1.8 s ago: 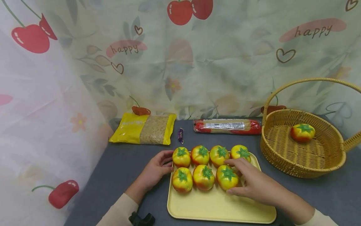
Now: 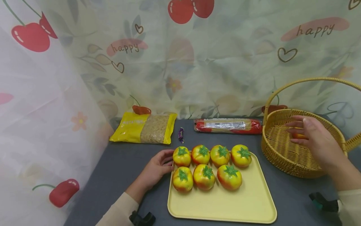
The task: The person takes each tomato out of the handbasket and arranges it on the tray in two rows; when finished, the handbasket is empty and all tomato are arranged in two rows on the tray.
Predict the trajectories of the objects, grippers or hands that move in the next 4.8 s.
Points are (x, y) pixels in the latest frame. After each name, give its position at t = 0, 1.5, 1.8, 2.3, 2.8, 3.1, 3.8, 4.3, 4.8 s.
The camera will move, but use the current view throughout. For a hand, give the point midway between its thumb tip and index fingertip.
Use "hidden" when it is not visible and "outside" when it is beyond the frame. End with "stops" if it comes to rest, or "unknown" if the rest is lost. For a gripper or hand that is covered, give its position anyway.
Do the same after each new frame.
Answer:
yellow-red tomato with green top: (302, 133) (303, 132) (302, 133) (298, 136) (296, 135) (294, 132) (285, 134) (279, 139) (268, 154)
right hand: (290, 119) (302, 119) (296, 123) (290, 131) (288, 130) (285, 128) (277, 131) (270, 139) (261, 151)

